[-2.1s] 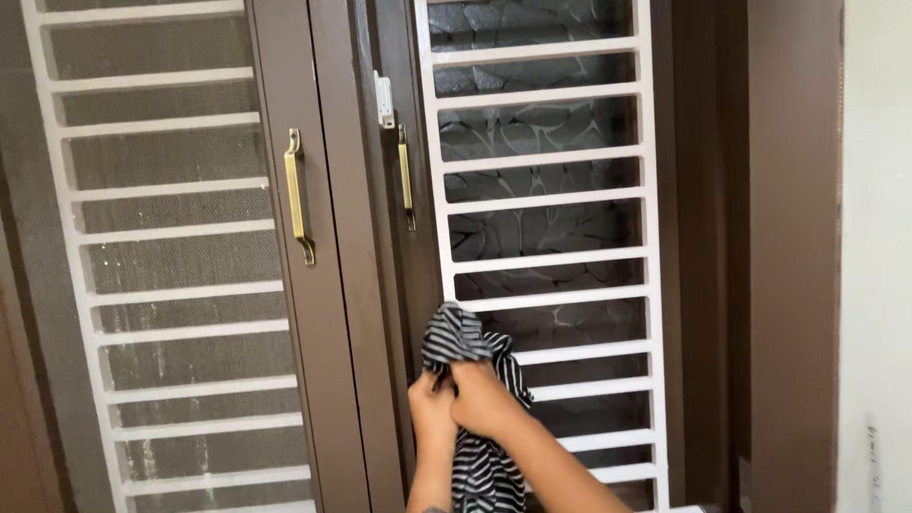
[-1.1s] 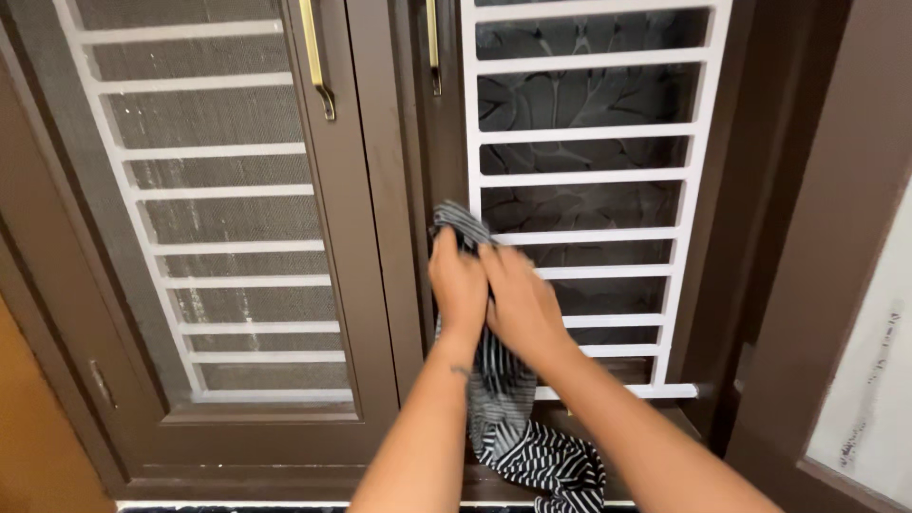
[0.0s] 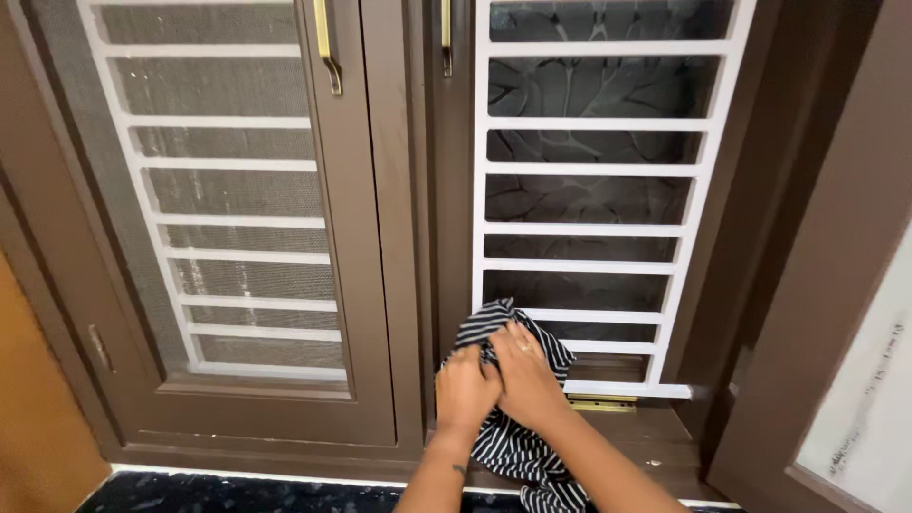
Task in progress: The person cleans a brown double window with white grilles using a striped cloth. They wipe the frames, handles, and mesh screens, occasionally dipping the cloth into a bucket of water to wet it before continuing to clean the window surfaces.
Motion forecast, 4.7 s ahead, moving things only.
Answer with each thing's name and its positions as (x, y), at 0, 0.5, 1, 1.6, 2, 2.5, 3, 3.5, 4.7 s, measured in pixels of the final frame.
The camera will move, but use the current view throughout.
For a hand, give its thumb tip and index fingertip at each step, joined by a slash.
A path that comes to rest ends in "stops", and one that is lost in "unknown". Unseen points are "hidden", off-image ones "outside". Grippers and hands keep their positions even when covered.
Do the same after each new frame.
black and white striped cloth: (516, 413) (691, 248) (687, 277) (668, 358) (640, 391) (620, 421) (593, 418) (596, 437) (568, 399)
left hand: (482, 366)/(477, 365) (678, 182)/(704, 130) (706, 204)/(714, 184) (655, 358)/(658, 332) (634, 422)/(630, 416) (606, 363)/(606, 366) (504, 366)/(504, 363) (486, 428)/(480, 430) (471, 340)/(461, 320)
right hand: (496, 372)/(498, 333) (682, 168)/(737, 112) (704, 185)/(704, 169) (672, 355)/(663, 350) (665, 408)/(660, 408) (633, 372)/(632, 352) (528, 358)/(524, 343) (516, 446)/(495, 404) (494, 378)/(484, 336)

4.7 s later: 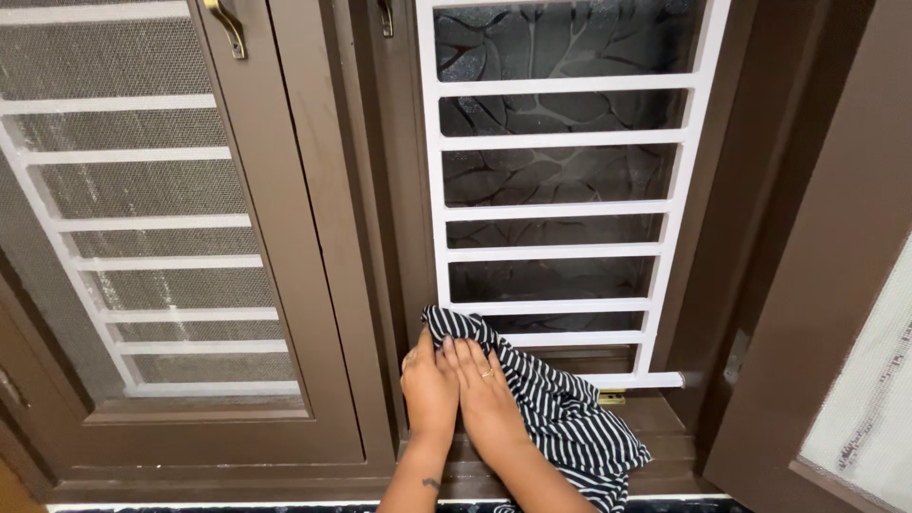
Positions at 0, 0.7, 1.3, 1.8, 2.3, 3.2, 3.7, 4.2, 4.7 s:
black and white striped cloth: (549, 406) (554, 447) (647, 397) (638, 400) (627, 450) (545, 464) (532, 469) (530, 486) (532, 481)
left hand: (439, 346)/(427, 323) (449, 399)/(437, 380) (654, 312)/(653, 280) (659, 346)/(664, 312) (633, 419)/(644, 388) (524, 399)/(526, 371) (463, 461)/(466, 438) (494, 420)/(487, 403) (505, 429)/(503, 401)
right hand: (466, 386)/(452, 341) (490, 462)/(462, 406) (656, 367)/(669, 306) (633, 372)/(659, 333) (642, 434)/(650, 397) (535, 424)/(535, 371) (479, 476)/(479, 425) (515, 443)/(516, 407) (523, 440)/(541, 393)

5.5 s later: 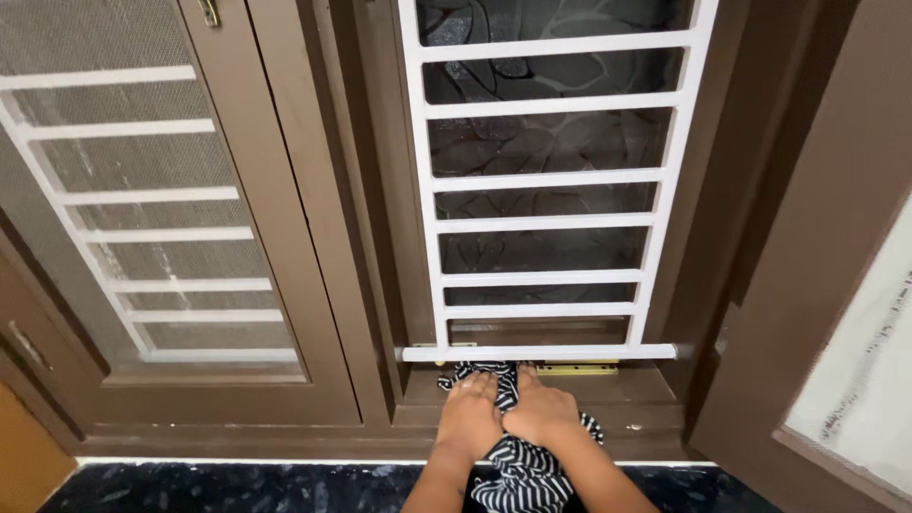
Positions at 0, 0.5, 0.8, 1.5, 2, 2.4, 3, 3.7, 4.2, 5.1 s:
black and white striped cloth: (516, 456) (512, 439) (505, 432) (622, 465) (608, 468) (514, 481) (513, 483) outside outside outside
left hand: (496, 410)/(492, 376) (467, 442)/(462, 397) (443, 425)/(428, 388) (624, 413)/(631, 387) (621, 422)/(635, 400) (446, 447)/(448, 415) (468, 441)/(463, 408) (643, 455)/(660, 427) (653, 501)/(658, 463) (780, 502)/(811, 458)
right hand: (508, 415)/(530, 366) (482, 443)/(506, 379) (455, 437)/(446, 381) (644, 429)/(669, 384) (618, 450)/(654, 407) (458, 478)/(466, 414) (486, 477)/(488, 412) (658, 491)/(685, 433) (656, 504)/(682, 456) outside/(852, 467)

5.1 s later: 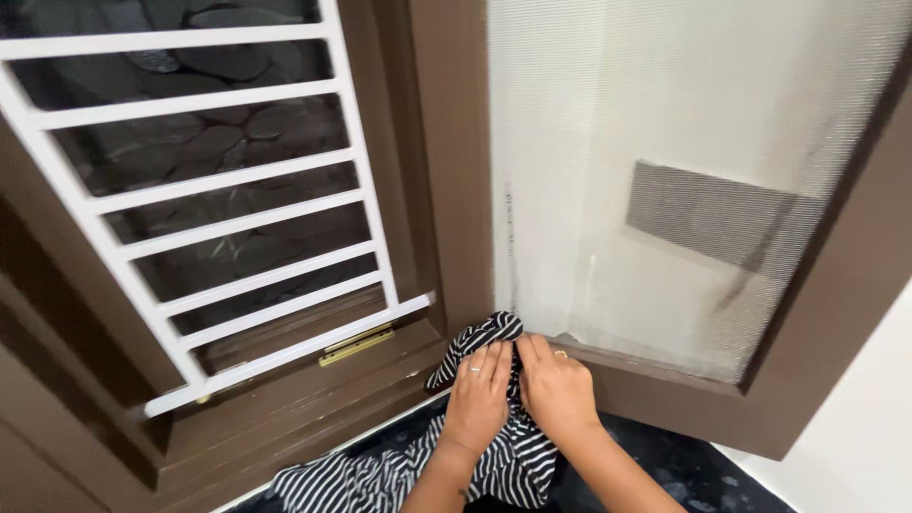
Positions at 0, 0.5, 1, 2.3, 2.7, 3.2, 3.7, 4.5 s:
black and white striped cloth: (477, 449) (493, 444) (579, 454) (494, 467) (639, 423) (752, 389) (720, 460) (502, 425)
left hand: (497, 383)/(503, 343) (541, 375)/(543, 342) (720, 428)/(726, 392) (504, 379)/(499, 357) (682, 387)/(695, 370) (738, 408)/(743, 405) (695, 471)/(711, 464) (432, 407)/(439, 387)
right hand: (526, 372)/(521, 338) (579, 399)/(567, 368) (698, 454)/(722, 428) (537, 433)/(527, 386) (696, 386)/(769, 341) (762, 395)/(880, 370) (673, 429)/(678, 419) (447, 387)/(439, 384)

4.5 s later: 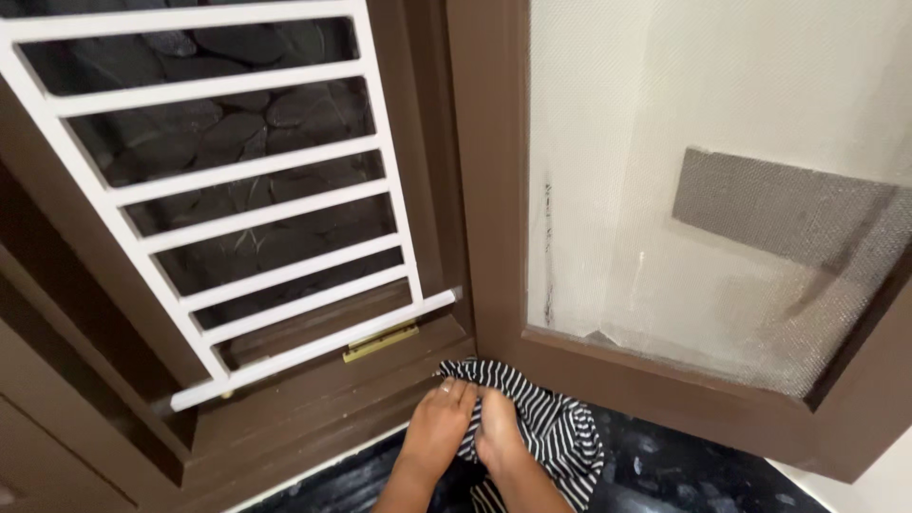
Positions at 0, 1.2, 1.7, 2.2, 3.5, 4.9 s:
black and white striped cloth: (534, 427) (447, 174) (476, 295) (463, 279) (468, 415) (457, 461)
left hand: (461, 408)/(469, 386) outside (456, 151)/(469, 163) (448, 102)/(452, 117) (468, 303)/(475, 305) (436, 390)/(426, 420)
right hand: (475, 386)/(466, 382) (500, 32)/outside (480, 86)/(517, 1) (473, 104)/(509, 21) (471, 236)/(505, 176) (475, 318)/(502, 258)

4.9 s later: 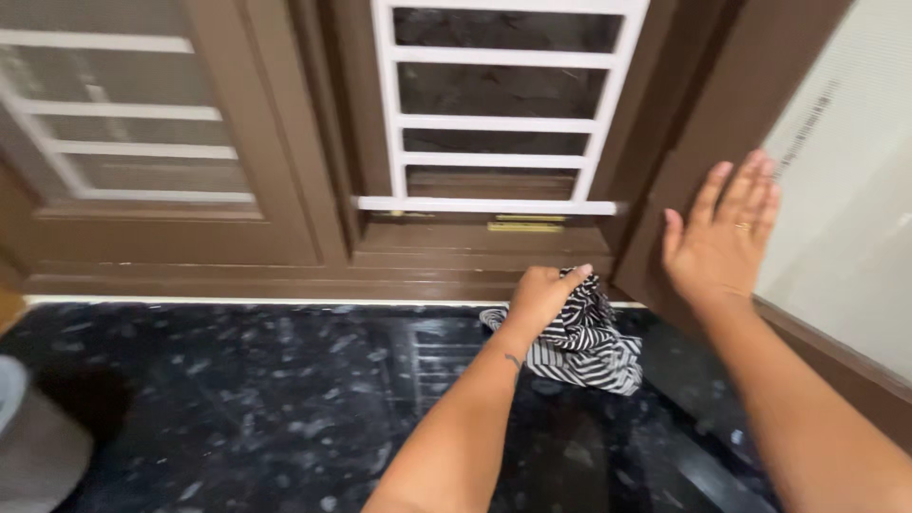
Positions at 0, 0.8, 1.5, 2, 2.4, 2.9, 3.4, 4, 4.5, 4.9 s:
black and white striped cloth: (577, 339) (300, 368) (296, 415) (415, 396) (736, 353) (399, 343) (398, 360) (389, 340) (426, 364) (441, 375)
grey plastic water jug: (31, 442) (31, 442) (82, 416) (301, 364) (459, 349) (444, 365) (379, 331) stops
left hand: (585, 272)/(561, 297) (99, 259)/(90, 268) outside (202, 345)/(212, 345) (400, 319)/(398, 327) (435, 274)/(439, 291) (313, 233)/(354, 252) (306, 227)/(325, 214) (394, 245)/(389, 220) (405, 288)/(413, 291)
right hand: (669, 213)/(729, 163) (218, 321)/(217, 265) (154, 406)/(158, 420) (430, 264)/(492, 228) (808, 48)/(828, 40) (413, 272)/(414, 187) (357, 266)/(355, 259) (442, 264)/(432, 254) (415, 276)/(408, 251) (426, 328)/(429, 324)

